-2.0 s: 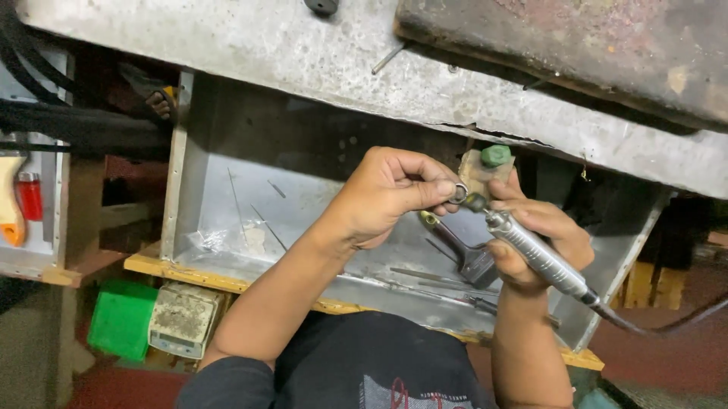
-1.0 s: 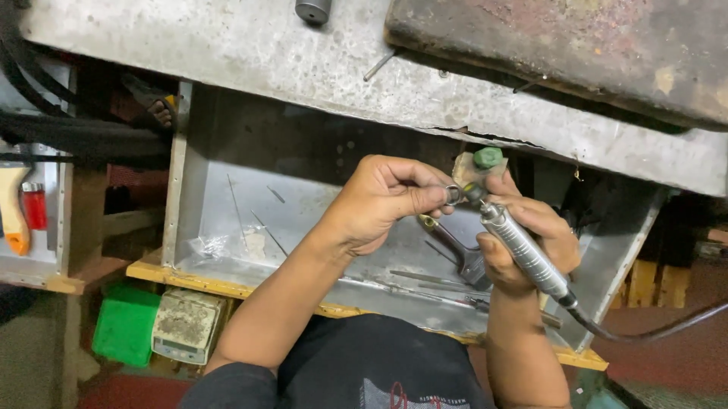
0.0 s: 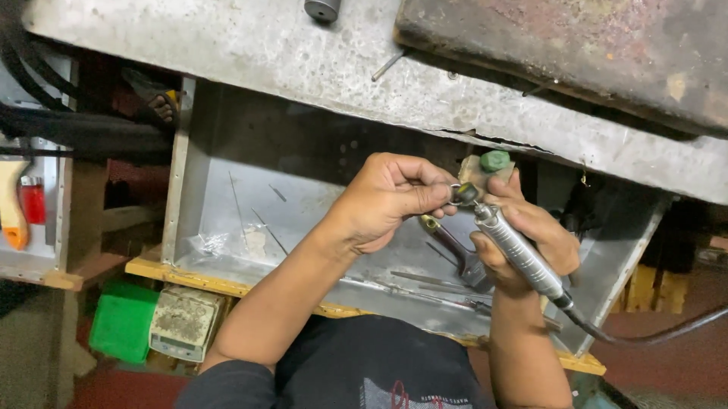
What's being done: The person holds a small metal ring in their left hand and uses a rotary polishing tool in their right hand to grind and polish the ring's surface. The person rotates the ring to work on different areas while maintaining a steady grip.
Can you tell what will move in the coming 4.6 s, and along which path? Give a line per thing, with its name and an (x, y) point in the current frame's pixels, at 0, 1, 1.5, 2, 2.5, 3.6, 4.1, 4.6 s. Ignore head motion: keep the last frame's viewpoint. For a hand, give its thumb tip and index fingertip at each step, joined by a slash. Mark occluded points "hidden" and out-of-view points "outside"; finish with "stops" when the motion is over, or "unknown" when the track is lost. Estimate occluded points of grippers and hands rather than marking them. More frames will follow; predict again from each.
silver rotary polishing handpiece: (519, 250) (518, 254) (519, 253) (518, 252) (521, 252) (538, 256) (532, 256) (517, 254)
left hand: (451, 191)/(447, 194) (449, 189)/(448, 193) (451, 194)/(449, 193) (452, 194)/(448, 195) (450, 194)/(446, 195) (450, 205)/(453, 199) (449, 197)/(449, 194) (451, 192)/(450, 192)
right hand: (466, 242)/(503, 213) (466, 245)/(501, 220) (467, 237)/(506, 214) (468, 240)/(503, 216) (470, 238)/(507, 217) (495, 243)/(525, 220) (485, 237)/(518, 216) (464, 232)/(501, 214)

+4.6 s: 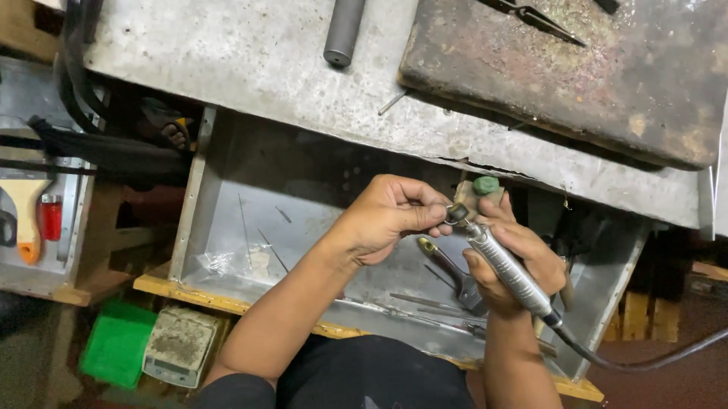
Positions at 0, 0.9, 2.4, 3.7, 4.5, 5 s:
silver rotary polishing handpiece: (508, 269) (512, 271) (510, 272) (512, 271) (530, 268) (525, 270)
right hand: (459, 249)/(492, 233) (463, 258)/(491, 238) (459, 262)/(488, 240) (461, 260)/(492, 233) (487, 255)/(516, 234) (481, 255)/(512, 233)

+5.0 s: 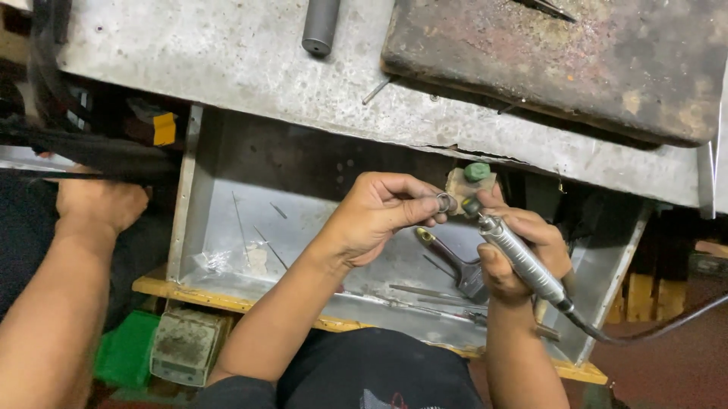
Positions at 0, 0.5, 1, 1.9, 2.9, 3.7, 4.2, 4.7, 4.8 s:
small metal ring: (444, 203) (446, 204) (444, 203) (443, 204) (446, 202) (467, 212) (444, 196) (453, 198) (451, 197)
silver rotary polishing handpiece: (521, 258) (505, 253) (506, 257) (506, 255) (524, 253) (522, 242) (535, 267) (523, 264) (522, 262)
left hand: (436, 204)/(438, 203) (441, 201)/(439, 203) (440, 199)/(438, 202) (440, 199)/(437, 202) (439, 198)/(436, 204) (473, 216)/(460, 222) (439, 202)/(432, 173) (447, 202)/(453, 197) (447, 200)/(450, 197)
right hand: (476, 245)/(507, 221) (458, 236)/(490, 217) (457, 241)/(488, 222) (456, 237)/(491, 217) (478, 243)/(507, 217) (483, 206)/(512, 198) (500, 238)/(528, 223) (485, 236)/(514, 223) (484, 238)/(512, 223)

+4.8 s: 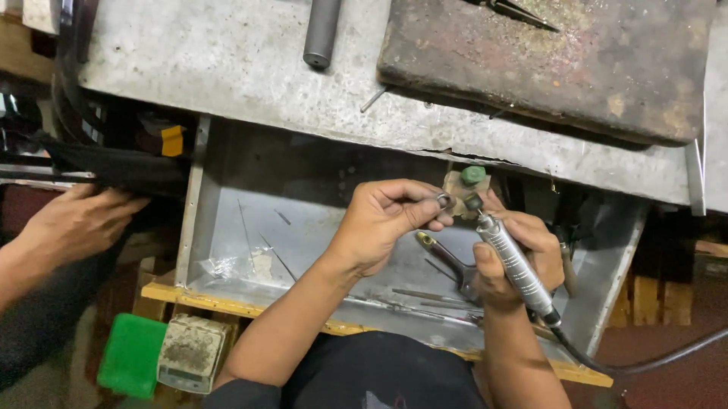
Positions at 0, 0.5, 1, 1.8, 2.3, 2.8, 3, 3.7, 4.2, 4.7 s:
right hand: (477, 241)/(504, 225) (463, 239)/(493, 220) (458, 243)/(487, 222) (458, 242)/(489, 222) (461, 241)/(493, 221) (459, 247)/(490, 224) (468, 248)/(498, 225) (479, 243)/(509, 224) (462, 239)/(492, 221) (457, 248)/(486, 226)

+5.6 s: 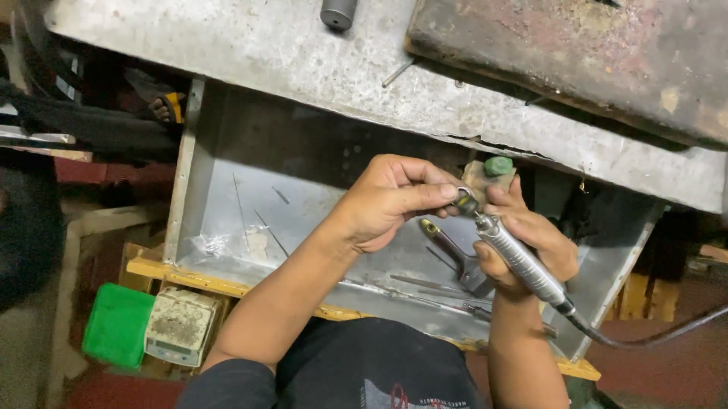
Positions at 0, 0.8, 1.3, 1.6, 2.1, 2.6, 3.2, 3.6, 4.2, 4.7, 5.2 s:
silver rotary polishing handpiece: (520, 258) (530, 260) (521, 253) (501, 251) (503, 251) (525, 252) (528, 257) (525, 261) stops
right hand: (471, 250)/(504, 221) (480, 245)/(515, 221) (474, 232)/(513, 213) (460, 227)/(498, 216) (461, 227)/(499, 216) (483, 228)/(524, 213) (478, 241)/(514, 219) (471, 254)/(508, 226) (470, 255)/(500, 226) (470, 251)/(503, 223) (471, 245)/(507, 222)

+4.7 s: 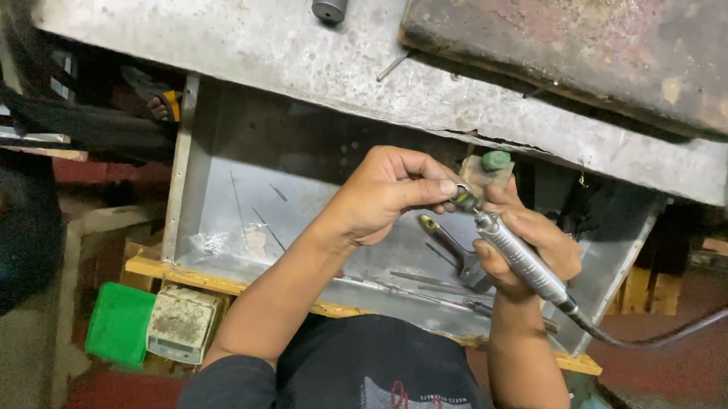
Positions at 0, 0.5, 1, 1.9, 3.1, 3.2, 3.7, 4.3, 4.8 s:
silver rotary polishing handpiece: (520, 256) (522, 254) (539, 250) (513, 254) (517, 256) (535, 250) (522, 255) (535, 251) (531, 252)
right hand: (470, 247)/(503, 218) (470, 241)/(507, 217) (495, 232)/(536, 209) (464, 231)/(501, 214) (465, 239)/(502, 218) (489, 234)/(524, 212) (471, 238)/(506, 215) (492, 234)/(527, 213) (482, 231)/(519, 210)

